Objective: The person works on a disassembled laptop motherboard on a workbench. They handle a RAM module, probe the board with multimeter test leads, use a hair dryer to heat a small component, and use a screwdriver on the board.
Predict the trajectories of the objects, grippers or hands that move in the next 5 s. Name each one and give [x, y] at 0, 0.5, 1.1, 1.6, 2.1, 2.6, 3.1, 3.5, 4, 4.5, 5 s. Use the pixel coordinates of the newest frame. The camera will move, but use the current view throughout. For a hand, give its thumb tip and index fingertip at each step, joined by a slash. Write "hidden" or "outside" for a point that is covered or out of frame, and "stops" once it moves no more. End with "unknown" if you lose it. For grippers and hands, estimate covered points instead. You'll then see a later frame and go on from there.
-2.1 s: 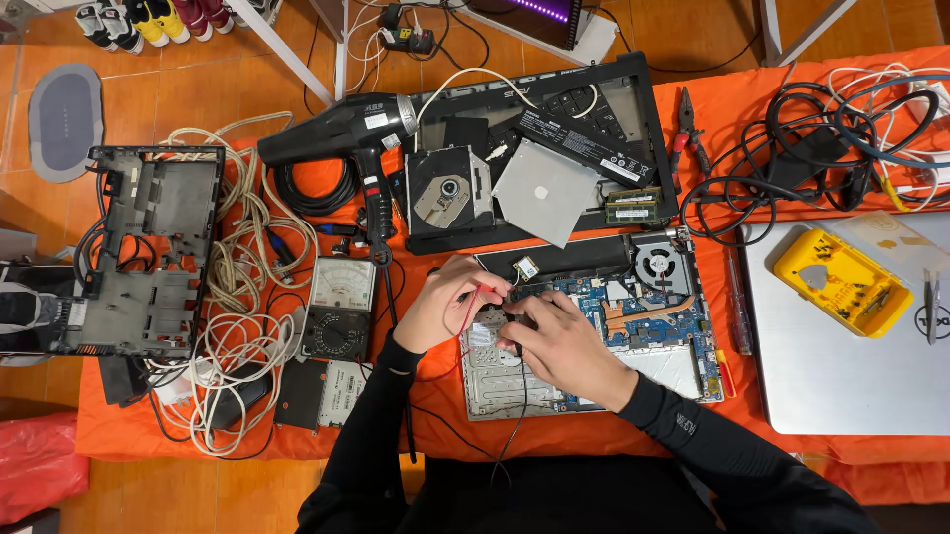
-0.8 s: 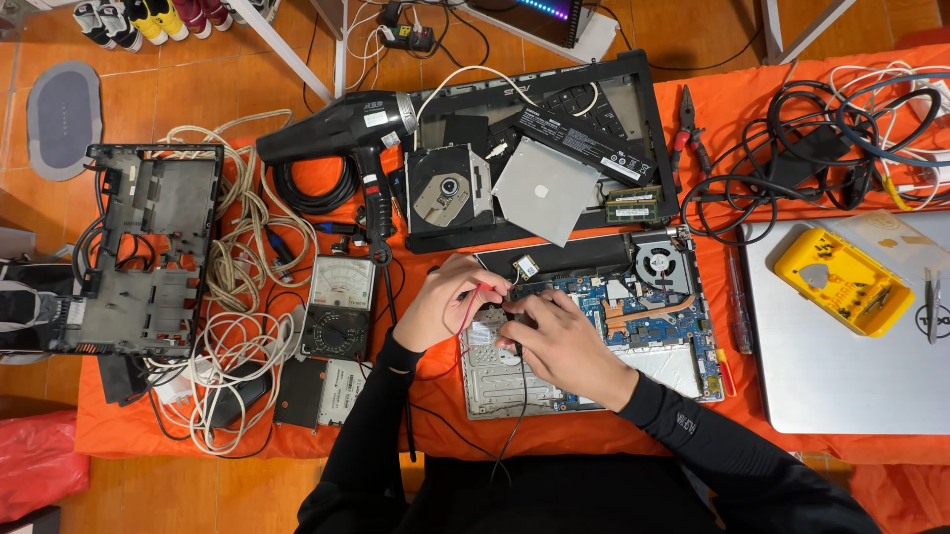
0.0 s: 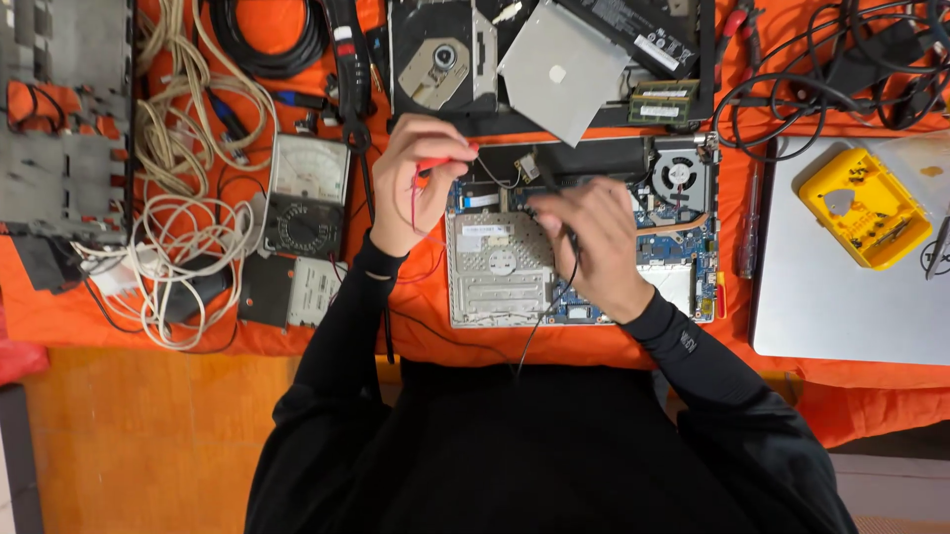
red multimeter probe: [435, 163] [520, 178] [311, 149] [102, 120] [182, 163] [202, 162] [221, 160] stops
black multimeter probe: [561, 211] [547, 159] hidden hidden [207, 151] [230, 143] [252, 135] stops
left hand: [466, 154]/[464, 150] [511, 209]/[540, 200] [358, 201]/[370, 188] [71, 134]/[70, 127] [182, 183]/[159, 133] [253, 211]/[230, 179] [524, 199]/[524, 150] [507, 183]/[513, 164] [504, 187]/[513, 172] [509, 181]/[507, 172] [528, 218]/[538, 193]
right hand: [543, 214]/[537, 203] [552, 220]/[543, 159] [542, 222]/[537, 175] [533, 232]/[515, 192] [526, 240]/[501, 205] [592, 238]/[567, 206] [639, 234]/[622, 211] [630, 188]/[612, 160] [633, 195]/[612, 176] [636, 193]/[612, 174] [639, 189]/[620, 166]

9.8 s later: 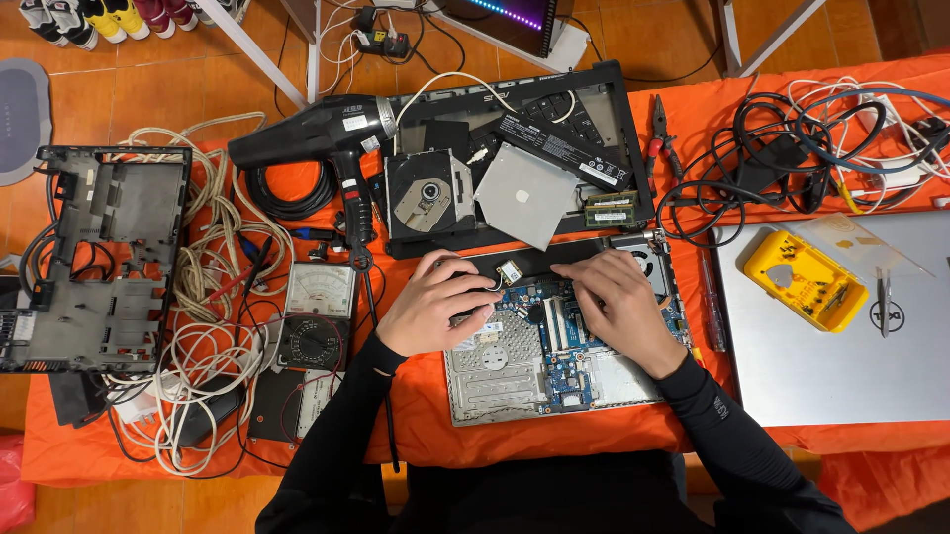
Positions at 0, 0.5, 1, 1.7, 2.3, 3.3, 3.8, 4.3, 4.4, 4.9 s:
left hand: [490, 313]/[497, 299] [488, 305]/[497, 294] [478, 292]/[488, 281] [467, 275]/[469, 269] [488, 296]/[489, 283] [475, 280]/[469, 276] [476, 280]/[470, 275] [475, 280]/[469, 265] stops

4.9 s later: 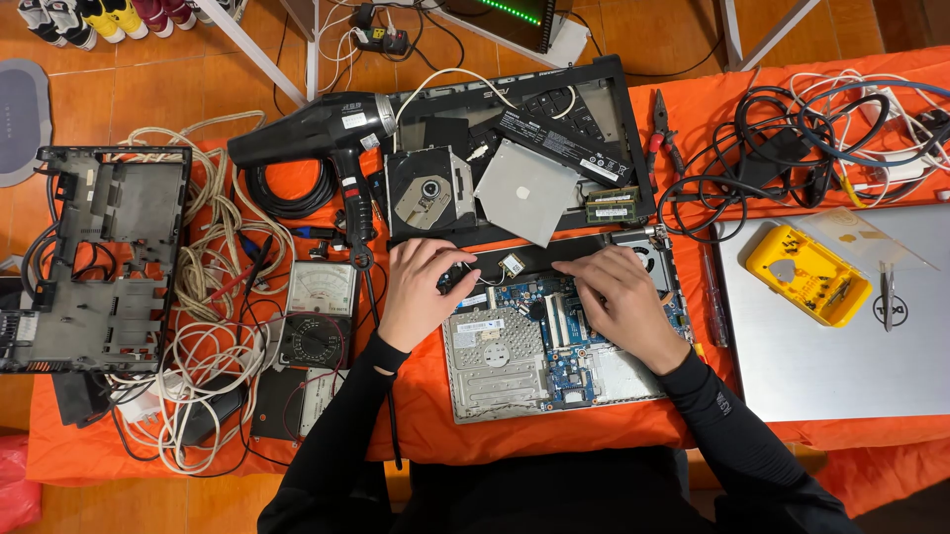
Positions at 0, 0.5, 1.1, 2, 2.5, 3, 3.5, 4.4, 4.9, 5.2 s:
red and yellow screwdriver: [698, 349] [698, 349] [698, 349] [698, 349] [698, 349] [684, 349] [702, 327] [581, 279] [488, 242] [458, 255]
left hand: [476, 276]/[469, 262] [475, 278]/[465, 254] [420, 256]/[413, 230] [401, 241]/[396, 218] [317, 254]/[334, 219] [320, 248]/[334, 216] [346, 240]/[344, 218] [449, 311]/[436, 242] [445, 322]/[433, 262] [439, 323]/[425, 262]
right hand: [582, 281]/[561, 266] [580, 285]/[561, 271] [591, 279]/[565, 268] [944, 338]/outside [799, 344]/[799, 338] [682, 377]/[692, 361] [702, 362]/[722, 359] unknown

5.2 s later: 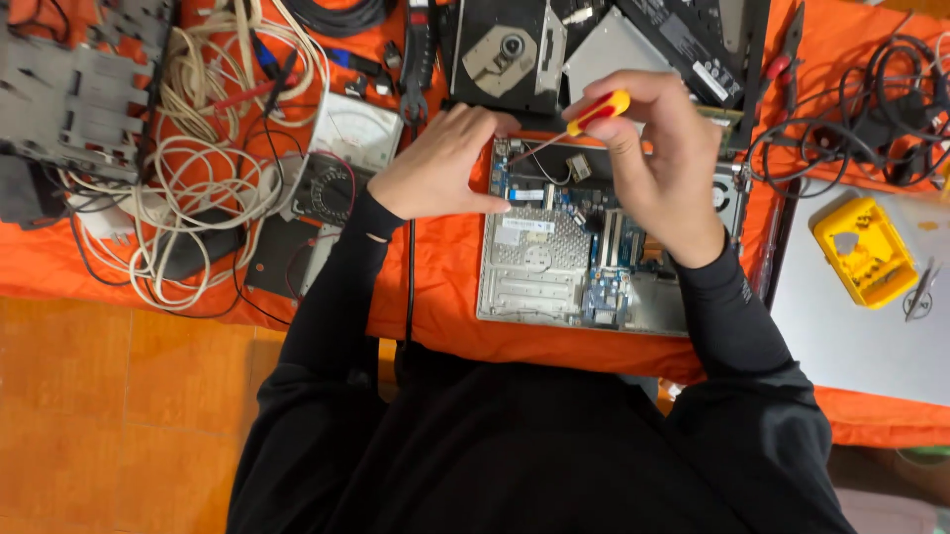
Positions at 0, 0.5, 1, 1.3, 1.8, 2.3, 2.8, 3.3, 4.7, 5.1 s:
red and yellow screwdriver: [576, 126] [562, 124] [531, 137] [525, 139] [514, 143] [520, 136] [526, 128] [532, 120] hidden hidden
left hand: [505, 204]/[508, 124] [508, 205]/[509, 126] [514, 202]/[505, 117] [512, 196]/[504, 120] [507, 202]/[506, 127] [503, 195]/[499, 120] [502, 190]/[501, 120] [504, 189]/[504, 121] [504, 188]/[503, 119] [502, 188]/[490, 135]
right hand: [597, 114]/[610, 92] [578, 111]/[588, 91] [546, 153]/[551, 110] [540, 153]/[540, 130] [547, 178]/[532, 155] [557, 157]/[536, 131] [546, 161]/[536, 121] [545, 166]/[534, 133] [553, 168]/[535, 119] [572, 157]/[526, 118]

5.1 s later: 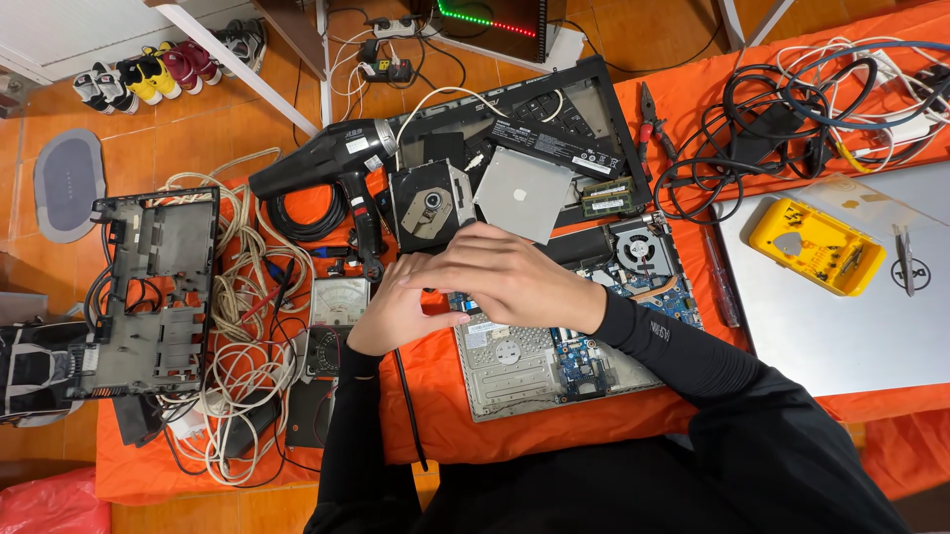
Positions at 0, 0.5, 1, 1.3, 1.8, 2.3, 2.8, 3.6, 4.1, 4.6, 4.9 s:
right hand: [471, 286]/[410, 278] [470, 282]/[415, 272] [453, 297]/[421, 281] [457, 282]/[408, 268] [440, 294]/[409, 270] [441, 296]/[410, 276] [437, 296]/[405, 272] [441, 297]/[412, 274] [443, 286]/[407, 262] [445, 285]/[408, 265] [444, 293]/[414, 273]

